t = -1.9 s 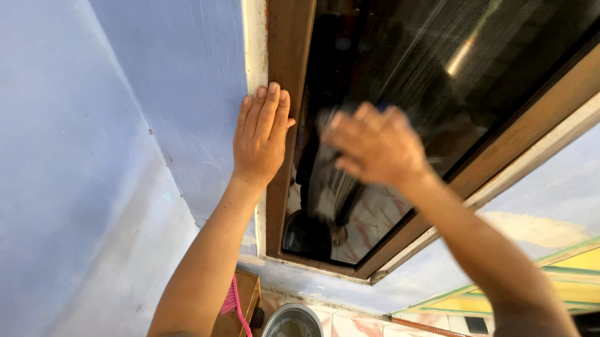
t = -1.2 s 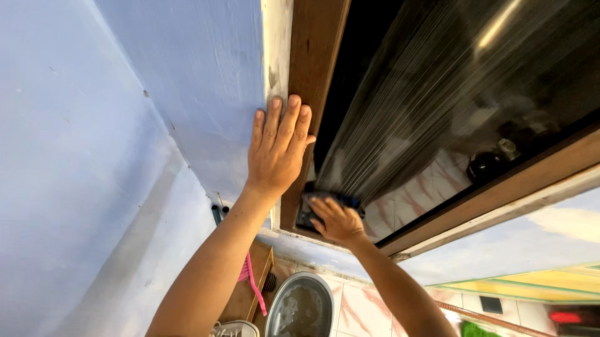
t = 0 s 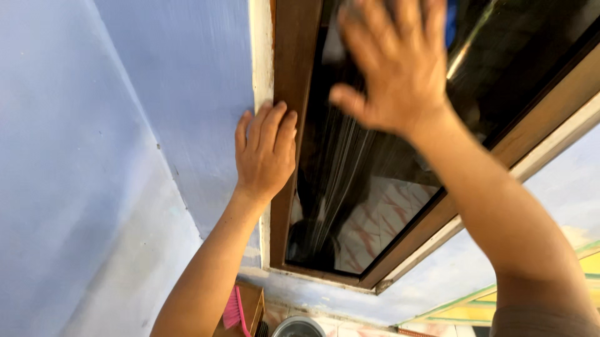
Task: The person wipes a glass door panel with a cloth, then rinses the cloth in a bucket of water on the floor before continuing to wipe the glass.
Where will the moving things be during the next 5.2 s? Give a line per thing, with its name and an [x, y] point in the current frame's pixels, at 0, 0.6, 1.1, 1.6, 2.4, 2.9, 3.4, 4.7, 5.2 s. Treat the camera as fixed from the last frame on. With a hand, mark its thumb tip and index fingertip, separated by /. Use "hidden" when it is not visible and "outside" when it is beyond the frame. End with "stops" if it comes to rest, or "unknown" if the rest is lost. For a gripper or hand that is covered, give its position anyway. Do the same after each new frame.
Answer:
blue and grey cloth: [389, 23] outside outside outside hidden outside outside [359, 74] outside
left hand: [291, 129]/[292, 114] outside outside outside outside outside outside [321, 30]/outside outside

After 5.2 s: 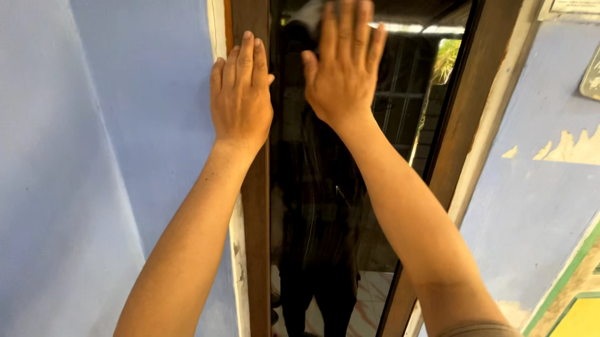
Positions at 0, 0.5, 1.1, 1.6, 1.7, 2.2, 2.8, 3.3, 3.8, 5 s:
blue and grey cloth: [319, 21] outside [292, 116] [349, 121] [371, 62] [336, 180] [395, 41] [382, 28] [414, 60] [328, 275]
left hand: [270, 75]/[258, 40] [262, 61]/[249, 49] [269, 97]/[262, 65] [265, 122]/[259, 93] [264, 122]/[257, 94] [259, 126]/[254, 99] [262, 108]/[252, 92] [260, 100]/[255, 44] [262, 101]/[258, 53] [272, 171]/[268, 139]
right hand: [306, 49]/[336, 7] [375, 18]/outside [286, 180]/[290, 124] [350, 149]/[342, 113] [360, 89]/[364, 48] [339, 223]/[326, 189] [354, 86]/[390, 36] [341, 80]/[381, 21] [363, 101]/[419, 46] [329, 295]/[318, 277]

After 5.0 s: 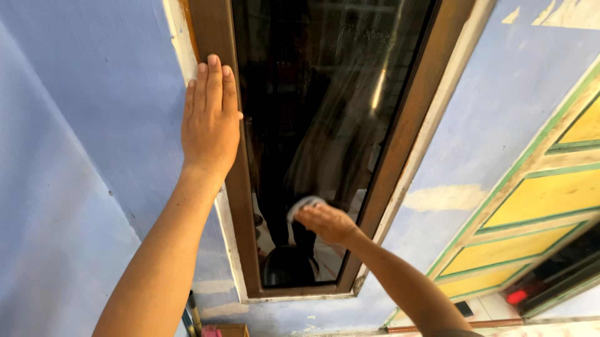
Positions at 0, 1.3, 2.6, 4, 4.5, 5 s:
blue and grey cloth: [307, 209] [378, 296] [387, 246] [445, 73] outside outside
left hand: [237, 107]/[226, 65] [368, 302]/[350, 293] [407, 263]/[395, 266] outside outside outside
right hand: [310, 227]/[298, 213] [397, 253]/[393, 256] [406, 247]/[396, 246] [448, 95]/[459, 52] outside outside

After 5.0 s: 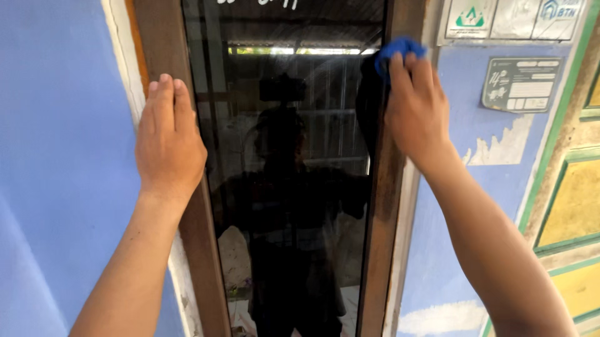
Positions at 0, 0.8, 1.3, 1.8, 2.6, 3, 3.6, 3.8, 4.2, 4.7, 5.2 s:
blue and grey cloth: [399, 54] [380, 108] [379, 78] [388, 116] [390, 146] [398, 149] [387, 148] [381, 233] [379, 229] [379, 218] [378, 201]
left hand: [187, 113]/[178, 81] [177, 118]/[168, 89] [178, 121]/[171, 94] [178, 132]/[171, 96] [184, 168]/[183, 139] [196, 185]/[196, 156] [199, 194]/[198, 166] [198, 201]/[197, 170] [193, 214]/[193, 180] [192, 222]/[192, 190] [193, 222]/[193, 190]
right hand: [400, 89]/[395, 63] [381, 124]/[375, 97] [381, 92]/[379, 67] [390, 131]/[387, 107] [397, 187]/[386, 161] [402, 183]/[391, 162] [394, 179]/[381, 155] [385, 247]/[374, 227] [384, 244]/[374, 225] [385, 246]/[373, 225] [385, 229]/[374, 208]

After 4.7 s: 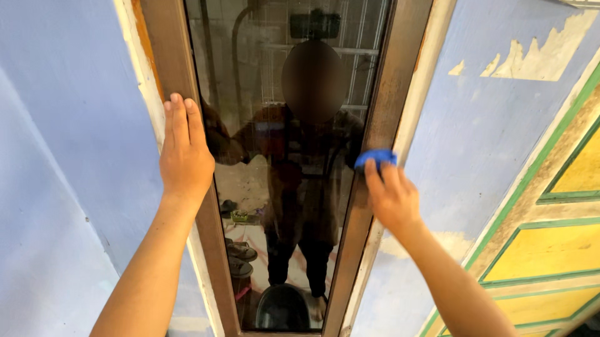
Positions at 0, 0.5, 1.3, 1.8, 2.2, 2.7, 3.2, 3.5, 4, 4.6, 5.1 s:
blue and grey cloth: [376, 159] [379, 142] [409, 47] outside outside outside [406, 38] [380, 137] [358, 215] [371, 153] [375, 134]
left hand: [188, 134]/[188, 100] [189, 134]/[189, 101] [195, 92]/[174, 54] [179, 30]/outside [179, 8]/outside [180, 15]/outside [190, 77]/[192, 40] [201, 124]/[204, 93] [207, 138]/[209, 114] [208, 142]/[210, 119] [206, 126]/[204, 107]
right hand: [377, 187]/[369, 165] [380, 171]/[373, 148] [411, 77]/[399, 45] outside outside outside [406, 70]/[393, 40] [381, 161]/[371, 138] [359, 228]/[350, 211] [374, 174]/[359, 163] [382, 150]/[362, 140]

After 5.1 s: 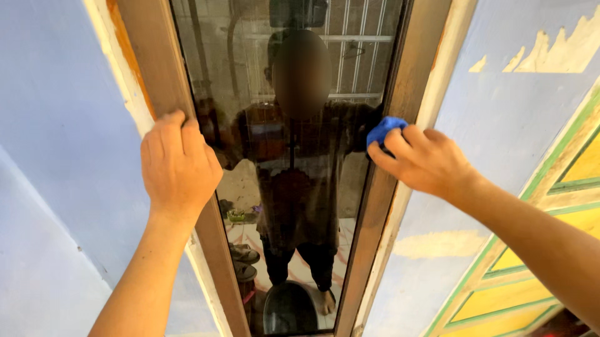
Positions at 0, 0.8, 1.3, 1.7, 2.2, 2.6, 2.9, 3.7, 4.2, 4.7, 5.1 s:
blue and grey cloth: [386, 133] outside outside [412, 56] [367, 230] [374, 243] [376, 218] [368, 248] [383, 247] [440, 95] outside
left hand: [193, 136]/[189, 115] [152, 37]/[149, 8] [161, 44]/[157, 16] [187, 85]/[181, 61] [202, 123]/[199, 105] [205, 140]/[202, 120] [211, 157]/[209, 138] [209, 174]/[203, 156] [209, 185]/[202, 164] [210, 172]/[197, 149] [191, 135]/[180, 114]
right hand: [394, 150]/[372, 141] outside outside [413, 94]/[396, 66] [367, 240]/[362, 224] [369, 253]/[368, 237] [373, 237]/[370, 222] [367, 259]/[359, 245] [380, 255]/[377, 240] [434, 120]/[428, 98] outside

